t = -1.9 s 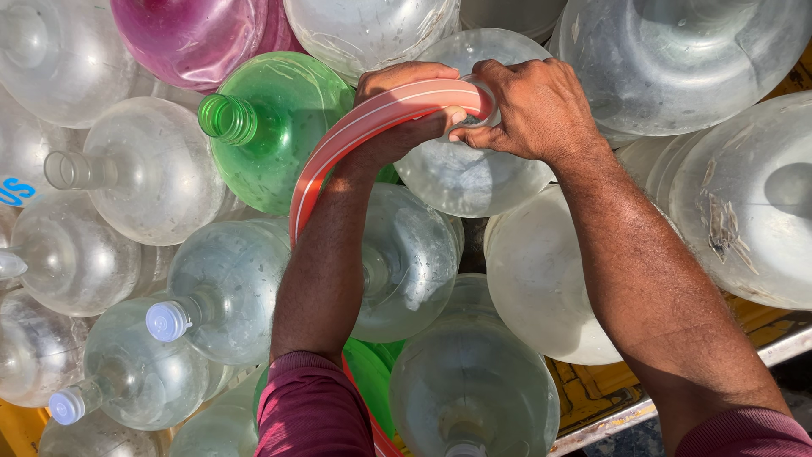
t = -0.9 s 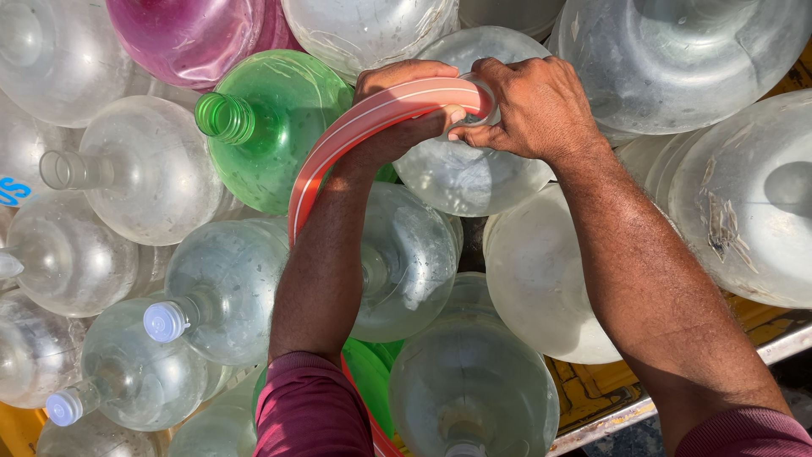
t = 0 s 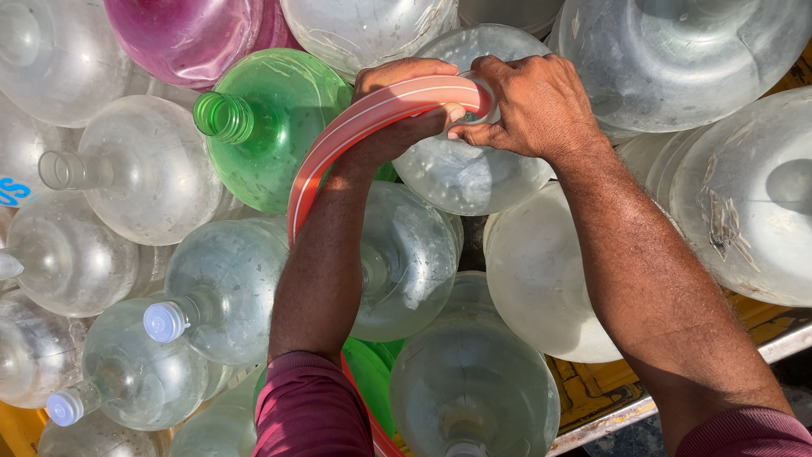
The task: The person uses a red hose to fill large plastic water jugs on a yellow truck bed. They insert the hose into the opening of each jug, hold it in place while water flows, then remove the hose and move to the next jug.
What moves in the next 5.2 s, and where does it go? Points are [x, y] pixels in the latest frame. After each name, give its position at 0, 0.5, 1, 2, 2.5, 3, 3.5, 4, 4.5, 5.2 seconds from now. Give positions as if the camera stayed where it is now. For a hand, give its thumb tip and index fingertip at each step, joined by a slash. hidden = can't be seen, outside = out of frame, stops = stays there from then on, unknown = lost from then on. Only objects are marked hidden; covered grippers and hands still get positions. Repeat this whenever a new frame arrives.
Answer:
red hose with white stripes: [341, 131] [341, 130] [341, 131] [340, 131] [341, 130] [341, 132] [342, 129] [383, 188] [420, 263] [385, 356]
left hand: [447, 112]/[449, 73] [444, 113]/[449, 74] [445, 113]/[449, 74] [445, 114]/[449, 75] [446, 115]/[449, 73] [449, 114]/[451, 74] [460, 105]/[458, 64] [566, 201]/[573, 162] [588, 335]/[615, 303] outside/[475, 456]
right hand: [451, 144]/[478, 69] [451, 143]/[479, 70] [451, 143]/[481, 71] [452, 143]/[481, 71] [451, 144]/[482, 71] [451, 147]/[482, 73] [473, 148]/[494, 58] [663, 290]/[678, 282] [698, 359]/[707, 349] [663, 417]/[676, 399]

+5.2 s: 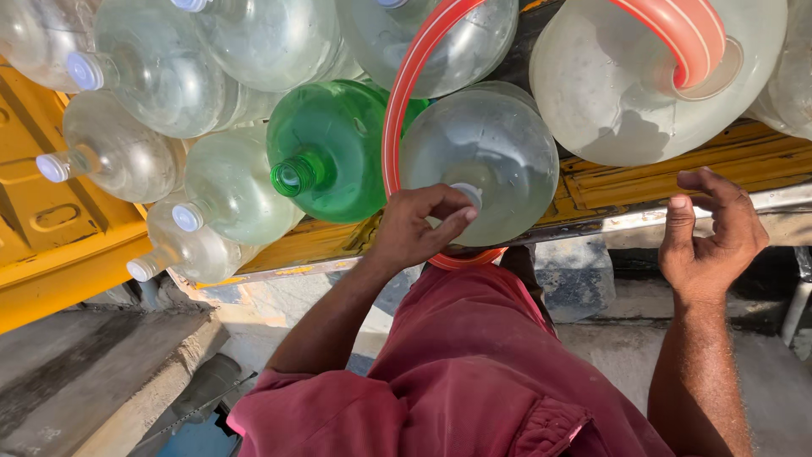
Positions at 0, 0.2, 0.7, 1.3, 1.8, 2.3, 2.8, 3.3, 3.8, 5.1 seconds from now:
red hose with white stripes: [403, 83] [403, 83] [371, 240] [265, 224] [289, 165] [456, 45] stops
left hand: [471, 220]/[464, 210] [434, 300]/[413, 280] [425, 268]/[426, 261] [295, 217]/[267, 205] [380, 179]/[385, 159] [397, 232]/[388, 217] [384, 135]/[375, 127] [387, 161]/[383, 151] [435, 240]/[448, 228] outside
right hand: [676, 190]/[698, 178] [676, 214]/[699, 200] [639, 262]/[655, 247] [606, 256]/[618, 242] [590, 214]/[598, 188] [546, 173]/[555, 158] [511, 197]/[510, 175] [508, 162]/[504, 144] [536, 154]/[533, 124] [559, 161]/[549, 134]

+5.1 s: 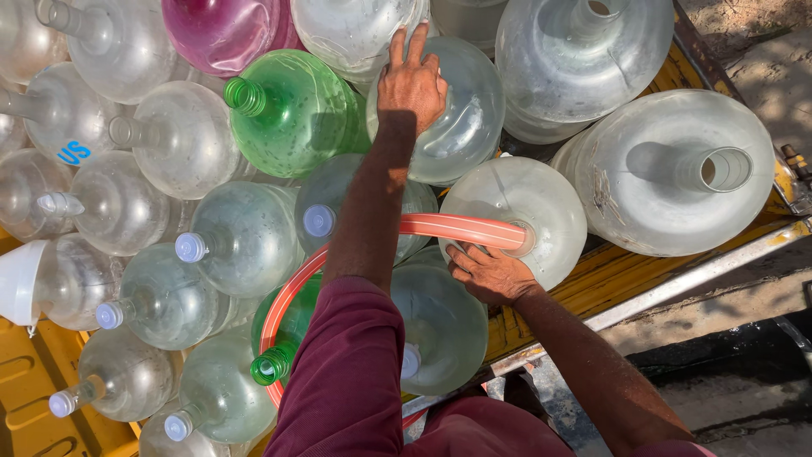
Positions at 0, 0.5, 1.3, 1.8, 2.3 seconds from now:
red hose with white stripes: [317, 260] [317, 260] [317, 260] [367, 256] [366, 256]
left hand: [437, 76]/[430, 69] [438, 78]/[431, 75] [465, 201]/[461, 191] [502, 254]/[494, 215] [503, 250]/[500, 219]
right hand: [470, 279]/[455, 263] [469, 278]/[457, 266] [467, 282]/[454, 263] [485, 330]/[481, 311] [532, 344]/[543, 320]

